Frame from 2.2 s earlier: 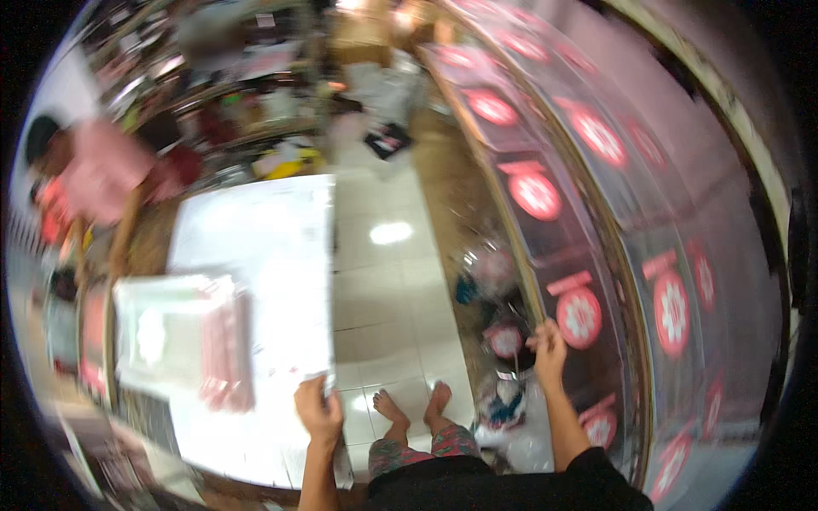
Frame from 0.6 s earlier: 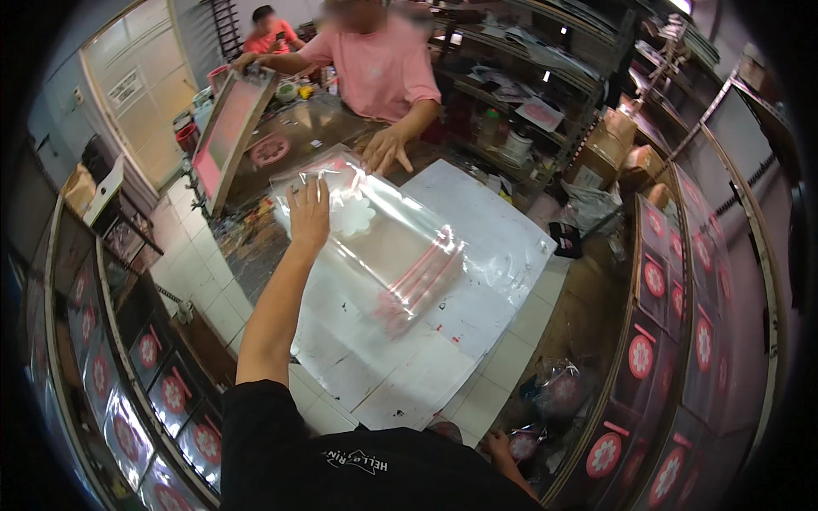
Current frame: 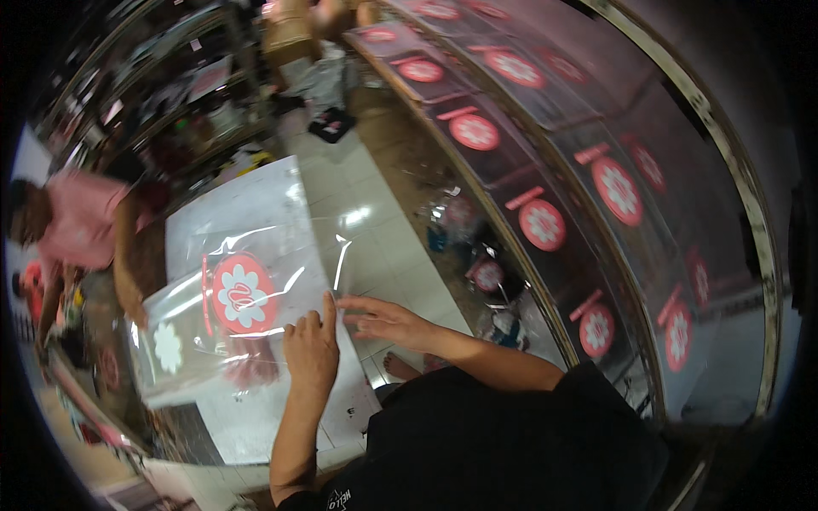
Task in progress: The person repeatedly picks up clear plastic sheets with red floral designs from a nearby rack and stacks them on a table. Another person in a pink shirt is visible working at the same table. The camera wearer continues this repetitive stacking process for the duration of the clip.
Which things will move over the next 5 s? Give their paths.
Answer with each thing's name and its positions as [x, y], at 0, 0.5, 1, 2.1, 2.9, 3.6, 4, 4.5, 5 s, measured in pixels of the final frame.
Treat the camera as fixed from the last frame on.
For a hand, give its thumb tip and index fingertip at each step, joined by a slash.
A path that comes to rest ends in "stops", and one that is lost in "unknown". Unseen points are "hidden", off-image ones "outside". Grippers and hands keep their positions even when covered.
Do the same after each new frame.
clear plastic sheet with red flower print: [266, 289] [444, 277] [544, 243] [545, 244] [553, 243] stops
left hand: [324, 327]/[325, 298] [450, 355]/[443, 320] [345, 362]/[330, 346] [342, 361]/[326, 346] [347, 358]/[330, 344] [296, 412]/[284, 403] [270, 430]/[261, 424] [168, 388]/[134, 392] [200, 348]/[201, 348]
right hand: [360, 324]/[341, 301] [497, 270]/[488, 253] [580, 267]/[585, 257] [587, 279]/[590, 272] [556, 274]/[554, 268] [433, 317]/[433, 318] [446, 342]/[445, 338] [462, 361]/[460, 355] [445, 355]/[443, 353]

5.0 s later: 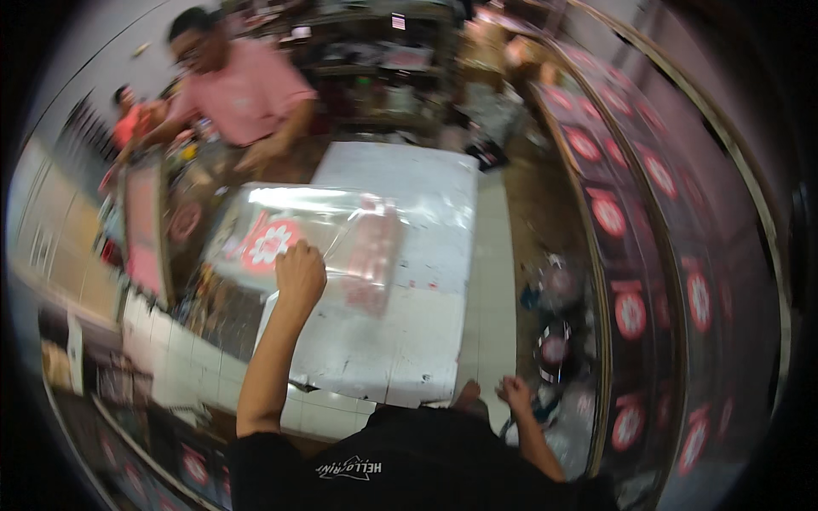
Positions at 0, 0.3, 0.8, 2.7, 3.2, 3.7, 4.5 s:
clear plastic sheet with red flower print: [297, 243] [507, 296] [575, 345] [673, 429] [672, 423] [668, 421] [665, 409]
left hand: [313, 259]/[312, 260] [446, 318]/[441, 309] [525, 398]/[538, 363] unknown
right hand: [503, 381]/[501, 379] [476, 350]/[471, 323] [568, 389]/[568, 374] [677, 456]/[685, 449] [680, 447]/[682, 445] [659, 461]/[661, 455] [586, 386]/[589, 379]

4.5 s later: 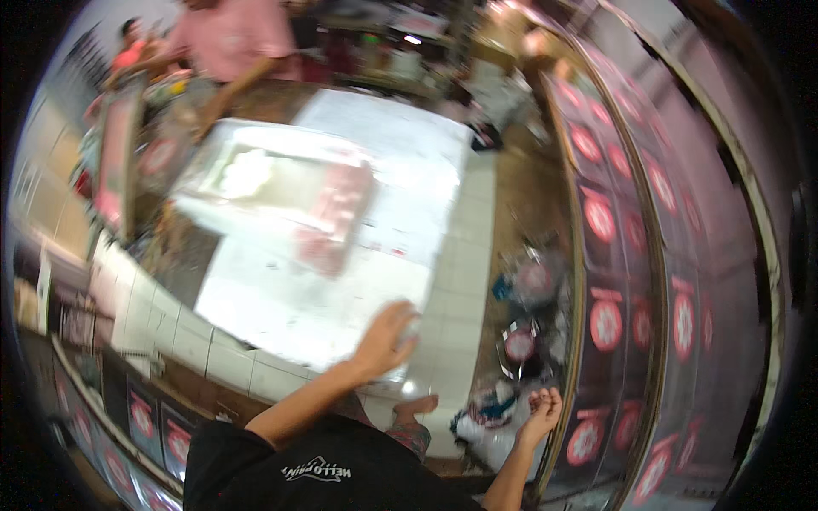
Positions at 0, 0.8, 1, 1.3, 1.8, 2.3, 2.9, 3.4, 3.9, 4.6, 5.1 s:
clear plastic sheet with red flower print: [166, 151] [199, 164] [228, 170] [314, 240] [440, 361] [520, 395] [566, 439] [556, 449] [554, 449] [559, 449] [583, 445]
left hand: [413, 338]/[415, 314] [200, 218]/[192, 183] [233, 219]/[234, 197] [325, 312]/[338, 290] [424, 410]/[445, 395] [490, 447]/[511, 429] [432, 342]/[443, 322] [408, 340]/[414, 325] [409, 341]/[414, 327] [410, 342]/[414, 329] [425, 355]/[426, 343]
right hand: [548, 395]/[552, 388] [447, 346]/[447, 336] [446, 370]/[449, 360] [392, 360]/[407, 324] [461, 385]/[492, 364] [530, 411]/[539, 389] [566, 483]/[575, 478] [565, 488]/[570, 485] [569, 487]/[572, 486] [551, 482]/[554, 486] [552, 460]/[554, 456]

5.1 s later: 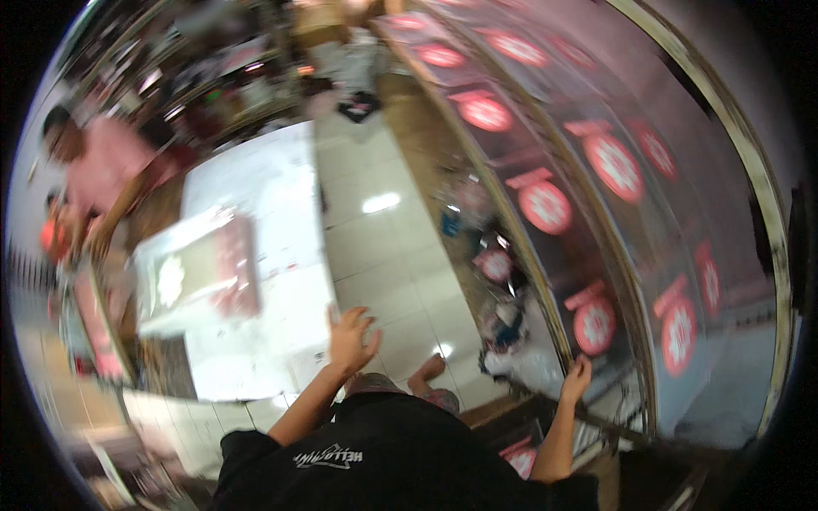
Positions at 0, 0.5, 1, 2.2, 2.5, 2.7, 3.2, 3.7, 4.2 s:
clear plastic sheet with red flower print: hidden [83, 329] [83, 329] [324, 465] hidden hidden outside stops
left hand: [377, 333]/[373, 323] [280, 359]/[280, 346] [150, 343]/[119, 329] [319, 472]/[331, 455] [362, 441]/[377, 431] [401, 416]/[415, 406] [428, 405]/[438, 399] [435, 391]/[443, 384] [427, 393]/[435, 386]
right hand: [579, 361]/[580, 356] [488, 316]/[487, 309] [403, 300]/[402, 291] [446, 406]/[433, 369] unknown

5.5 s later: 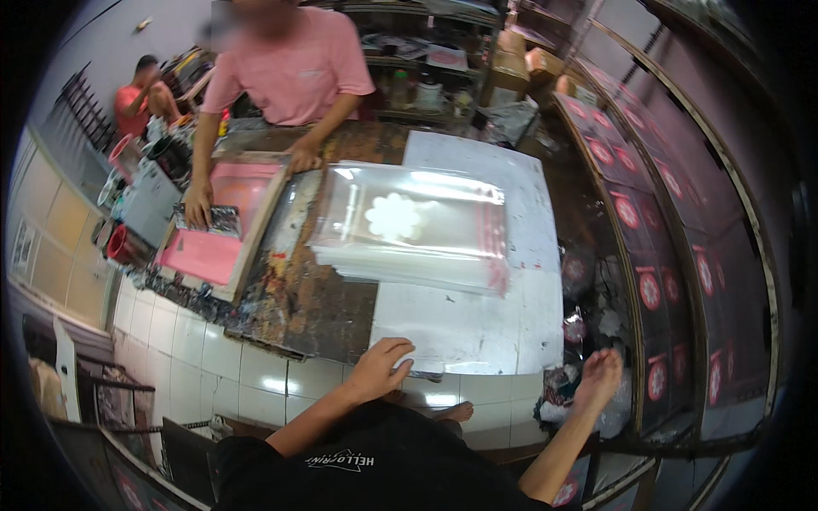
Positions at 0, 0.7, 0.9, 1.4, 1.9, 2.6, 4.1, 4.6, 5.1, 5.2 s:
clear plastic sheet with red flower print: hidden hidden hidden hidden [251, 203] [367, 231] hidden hidden hidden hidden
left hand: [411, 365]/[413, 349] [372, 349]/[371, 328] [383, 348]/[380, 326] [378, 347]/[376, 326] [390, 353]/[386, 330] [389, 282]/[395, 267] unknown
right hand: [611, 360]/[613, 352] [457, 448]/[456, 446] [418, 461]/[419, 460] [461, 416]/[463, 413] [463, 435]/[464, 433] [468, 422]/[466, 420] unknown

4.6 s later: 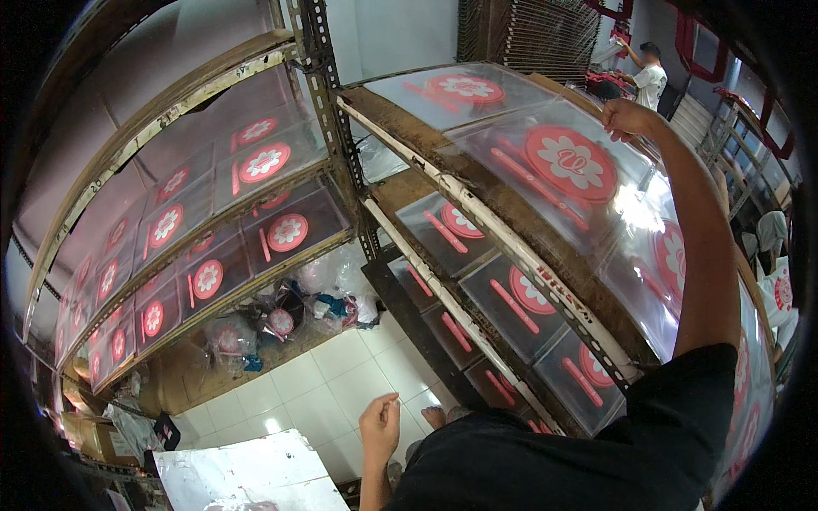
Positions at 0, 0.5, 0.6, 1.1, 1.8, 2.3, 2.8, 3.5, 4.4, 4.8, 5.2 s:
left hand: [395, 405]/[395, 397] [393, 422]/[390, 418] [393, 420]/[391, 415] [399, 431]/[396, 426] [403, 439]/[399, 433] [407, 472]/[402, 465] outside outside outside outside outside
right hand: [609, 127]/[606, 123] [613, 126]/[608, 125] [611, 126]/[606, 125] [606, 121]/[601, 120] [598, 100]/[598, 101] [262, 208]/[249, 196] [347, 454]/[339, 446] [471, 453]/[470, 446] [483, 462]/[480, 458] [463, 453]/[460, 449] [459, 446]/[456, 442]

